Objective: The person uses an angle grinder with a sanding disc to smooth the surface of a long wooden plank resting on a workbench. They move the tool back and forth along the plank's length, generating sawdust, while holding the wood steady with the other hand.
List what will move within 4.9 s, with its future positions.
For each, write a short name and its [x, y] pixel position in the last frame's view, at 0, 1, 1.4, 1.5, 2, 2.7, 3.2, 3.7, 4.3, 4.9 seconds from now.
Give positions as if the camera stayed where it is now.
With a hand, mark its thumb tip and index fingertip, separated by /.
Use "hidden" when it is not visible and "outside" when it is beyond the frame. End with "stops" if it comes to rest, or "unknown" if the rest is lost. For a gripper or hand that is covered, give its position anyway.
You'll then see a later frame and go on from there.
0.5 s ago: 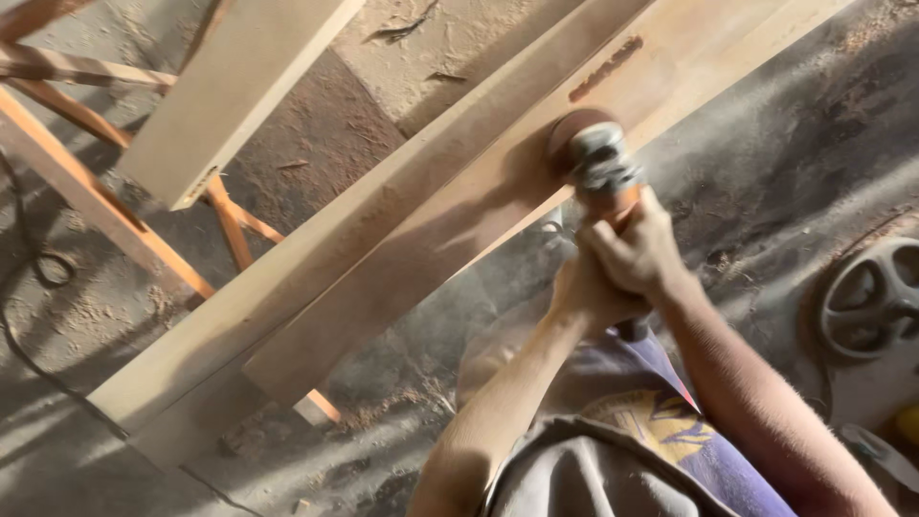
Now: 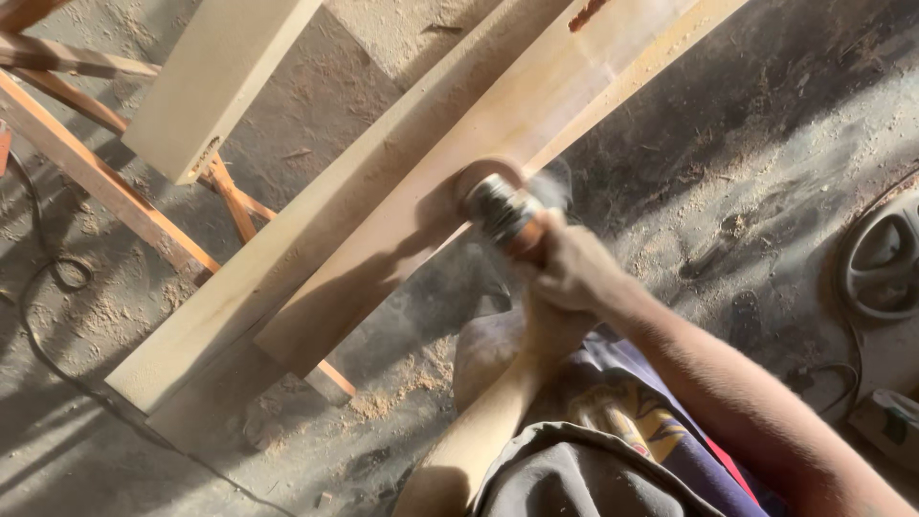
orange and silver angle grinder with sanding disc: [523, 233] [577, 180] [756, 28] [750, 32] [585, 139] [593, 157] [670, 102] [774, 39] [646, 48] outside
left hand: [611, 303]/[575, 257] [655, 255]/[633, 227] [790, 153]/[738, 90] [771, 158]/[720, 104] [673, 226]/[637, 179] [469, 220]/[414, 155] [448, 211]/[404, 139] [426, 197]/[391, 116] [446, 206]/[399, 127] [454, 197]/[415, 113]
right hand: [526, 260]/[538, 225] [576, 211]/[599, 179] [726, 54]/[755, 27] [714, 58]/[746, 34] [582, 170]/[617, 133] [599, 177]/[631, 150] [641, 128]/[692, 105] [736, 71]/[736, 43] [630, 84]/[674, 36] outside

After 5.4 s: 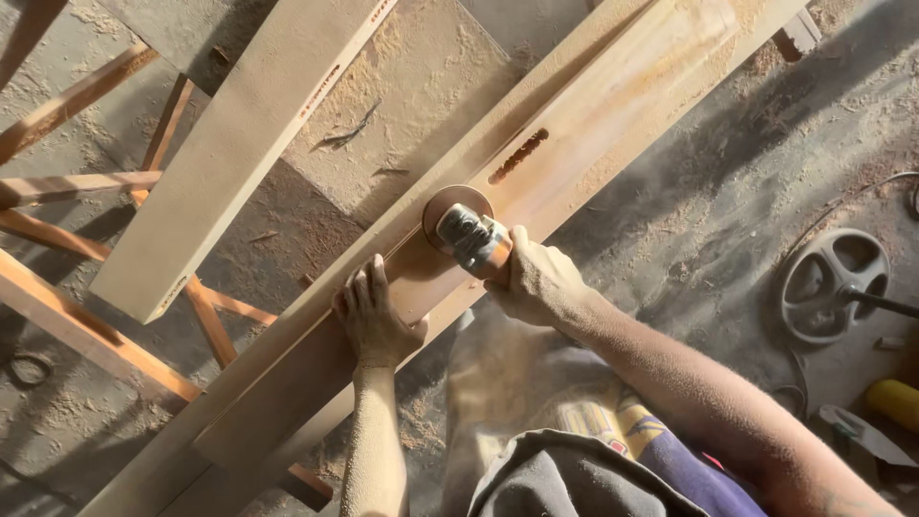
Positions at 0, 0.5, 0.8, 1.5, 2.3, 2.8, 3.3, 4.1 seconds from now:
orange and silver angle grinder with sanding disc: [491, 254] [677, 127] [719, 84] [713, 50] [738, 53] [593, 212] [670, 122] [703, 73]
wooden plank with a single mortise slot: [490, 213] [502, 204] [516, 197] [512, 194] [508, 200] [502, 211] stops
left hand: [420, 312]/[373, 253] [520, 238]/[476, 157] [529, 223]/[491, 144] [516, 226]/[488, 147] [513, 226]/[485, 149] [483, 183]/[472, 156] [474, 184]/[467, 161] [470, 193]/[464, 168]
right hand: [497, 277]/[522, 242] [652, 152]/[691, 120] [692, 108]/[735, 77] [700, 79]/[729, 41] [714, 82]/[756, 51] [586, 232]/[613, 205] [659, 151]/[689, 125] [691, 104]/[717, 82]

